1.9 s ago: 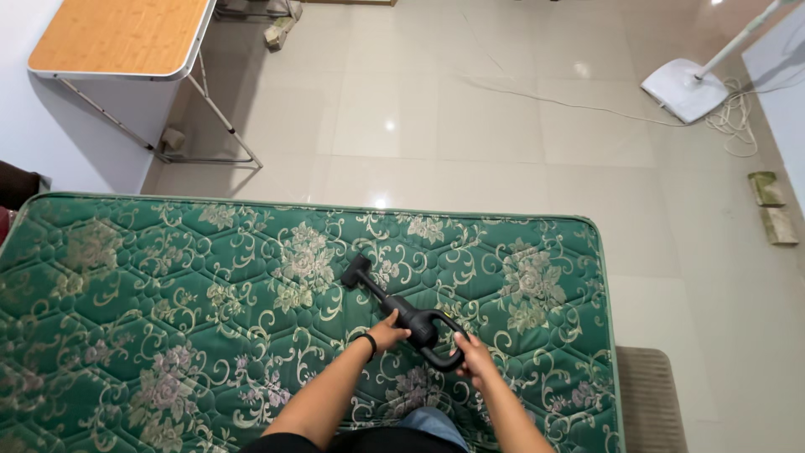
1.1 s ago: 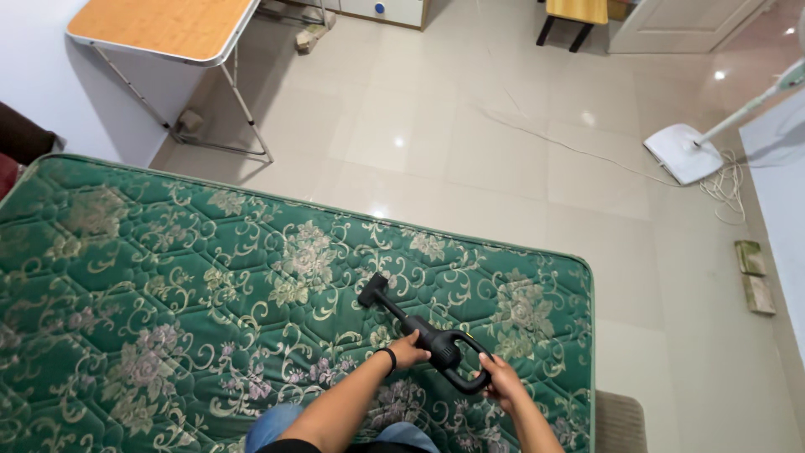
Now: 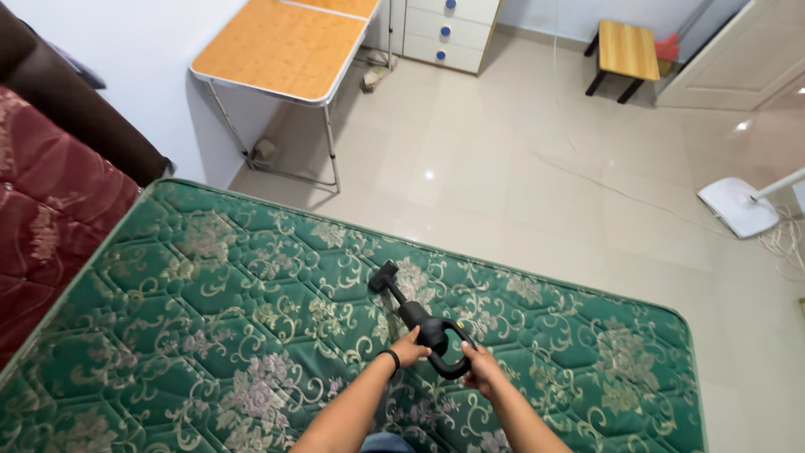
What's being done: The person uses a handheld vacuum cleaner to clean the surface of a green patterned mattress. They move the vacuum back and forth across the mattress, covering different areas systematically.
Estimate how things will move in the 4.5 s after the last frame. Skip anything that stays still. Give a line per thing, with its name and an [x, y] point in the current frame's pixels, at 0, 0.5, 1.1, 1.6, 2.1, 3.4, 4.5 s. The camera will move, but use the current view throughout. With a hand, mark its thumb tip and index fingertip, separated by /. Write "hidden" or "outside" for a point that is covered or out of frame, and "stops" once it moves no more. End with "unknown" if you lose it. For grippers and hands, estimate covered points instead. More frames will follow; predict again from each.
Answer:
black handheld vacuum cleaner: [424, 326] [410, 319] [467, 334] [514, 378] [486, 408] [364, 328] [448, 324]
left hand: [436, 350]/[419, 319] [422, 340]/[406, 310] [475, 360]/[459, 324] [520, 402]/[507, 366] [489, 422]/[480, 387] [369, 337]/[353, 326] [459, 342]/[433, 320]
right hand: [461, 340]/[461, 349] [449, 334]/[446, 341] [508, 360]/[501, 367] [576, 406]/[566, 414] [551, 424]/[541, 432] [408, 341]/[405, 351] [500, 340]/[495, 349]

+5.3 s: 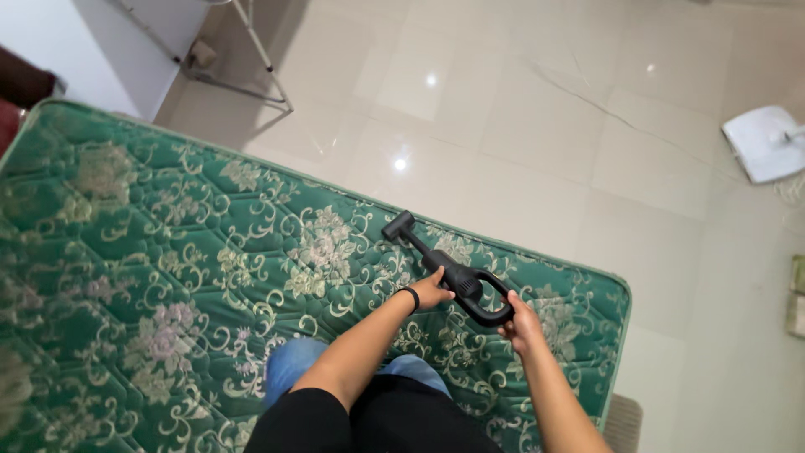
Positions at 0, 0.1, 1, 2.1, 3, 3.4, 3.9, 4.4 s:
black handheld vacuum cleaner: [450, 272] [447, 270] [384, 224] [321, 237] [383, 318] [389, 325] [334, 313] [274, 272]
left hand: [452, 296]/[438, 266] [451, 297]/[436, 264] [394, 252]/[377, 222] [347, 257]/[338, 229] [413, 355]/[407, 318] [425, 362]/[416, 326] [362, 348]/[354, 315] [299, 296]/[291, 268]
right hand: [512, 292]/[501, 300] [509, 289]/[497, 295] [441, 234]/[432, 243] [382, 260]/[376, 267] [453, 337]/[442, 344] [466, 338]/[453, 347] [407, 325]/[396, 334] [339, 279]/[333, 290]

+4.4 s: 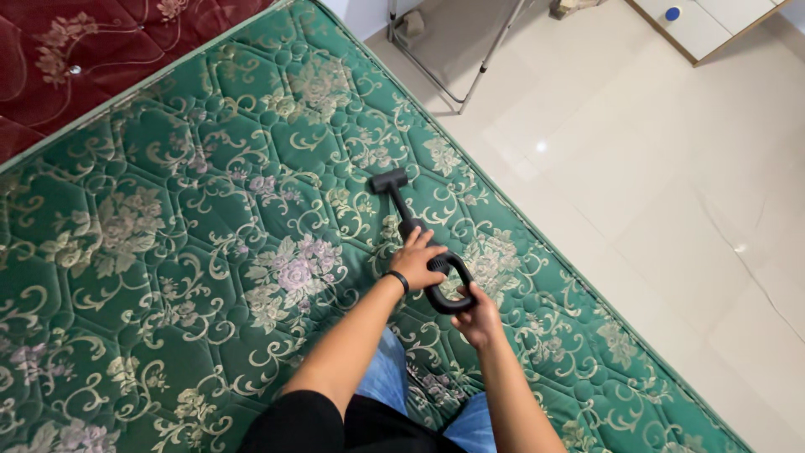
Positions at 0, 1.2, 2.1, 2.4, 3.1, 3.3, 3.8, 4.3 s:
black handheld vacuum cleaner: [421, 244] [477, 352] [436, 304] [399, 276] [365, 275] [370, 296] [424, 347] [451, 361]
left hand: [441, 280]/[445, 250] [512, 400]/[508, 355] [466, 345]/[466, 302] [429, 313]/[428, 272] [391, 311]/[393, 271] [397, 331]/[398, 288] [462, 383]/[455, 334] [493, 409]/[480, 359]
right hand: [474, 284]/[460, 290] [551, 392]/[531, 398] [511, 350]/[494, 345] [473, 315]/[458, 313] [431, 317]/[417, 319] [439, 336]/[426, 337] [503, 381]/[483, 392] [543, 402]/[531, 405]

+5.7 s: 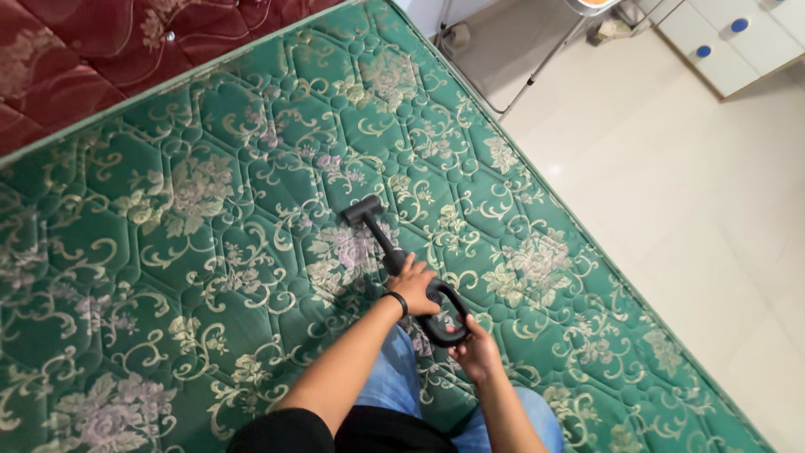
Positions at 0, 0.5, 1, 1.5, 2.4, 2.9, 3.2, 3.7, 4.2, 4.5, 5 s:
black handheld vacuum cleaner: [405, 273] [399, 279] [441, 326] [488, 382] [454, 339] [431, 274] [425, 265] [403, 334] [405, 428] [414, 452] [403, 433]
left hand: [434, 312]/[435, 276] [420, 312]/[421, 276] [463, 350]/[461, 313] [525, 413]/[511, 368] [475, 363]/[452, 348] [444, 290]/[437, 286] [434, 278]/[430, 276] [414, 351]/[417, 350] outside/[417, 450] outside outside
right hand: [472, 318]/[458, 318] [456, 316]/[444, 320] [513, 357]/[496, 360] [576, 420]/[557, 422] [524, 372]/[503, 352] [484, 289]/[471, 282] [475, 274]/[463, 263] [441, 343]/[432, 332] [432, 444]/[420, 413] outside/[429, 433] [433, 439]/[413, 408]

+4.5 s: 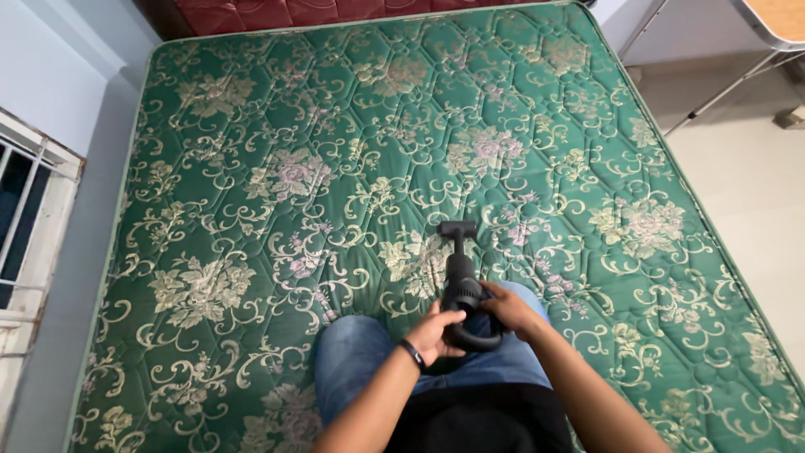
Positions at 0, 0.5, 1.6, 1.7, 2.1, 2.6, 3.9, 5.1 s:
black handheld vacuum cleaner: [462, 281] [459, 265] [453, 203] [450, 208] [430, 241] [427, 295] [416, 184] [373, 288]
left hand: [460, 314]/[453, 301] [462, 315]/[441, 284] [450, 244]/[456, 232] [447, 250]/[453, 238] [431, 290]/[433, 280] [429, 351]/[429, 344] [412, 225]/[416, 213] [374, 346]/[374, 338]
right hand: [484, 307]/[477, 285] [479, 290]/[472, 268] [467, 230]/[459, 218] [465, 238]/[457, 227] [449, 270]/[442, 262] [447, 322]/[440, 303] [436, 218]/[439, 198] [403, 326]/[399, 290]

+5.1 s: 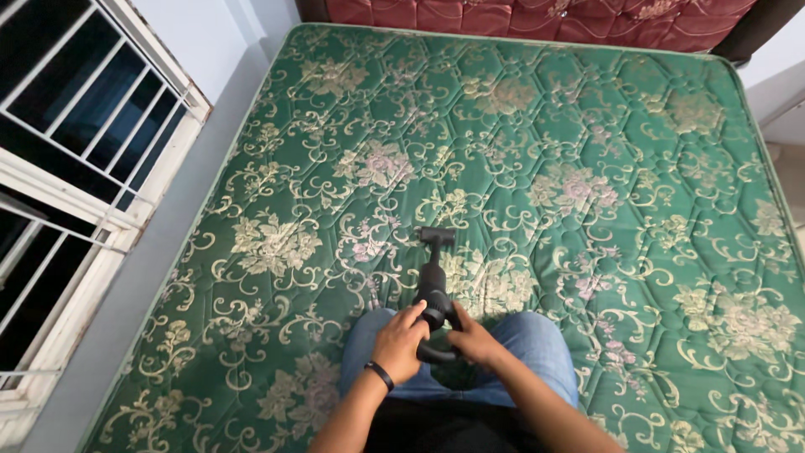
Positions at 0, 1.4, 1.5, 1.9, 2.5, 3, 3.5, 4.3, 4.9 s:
black handheld vacuum cleaner: [433, 291] [452, 194] [451, 194] [436, 216] [421, 291] [419, 275] [430, 212] [407, 257] [399, 319]
left hand: [419, 346]/[422, 337] [441, 230]/[447, 221] [439, 230]/[445, 221] [424, 257]/[427, 248] [409, 344]/[412, 334] [413, 322]/[416, 313] [432, 250]/[435, 239] [404, 303]/[407, 294] [393, 375]/[395, 365]
right hand: [450, 337]/[455, 301] [467, 237]/[471, 216] [464, 237]/[469, 216] [449, 256]/[453, 235] [436, 332]/[442, 299] [438, 316]/[437, 284] [452, 245]/[452, 227] [428, 291]/[423, 271] [421, 358]/[415, 331]

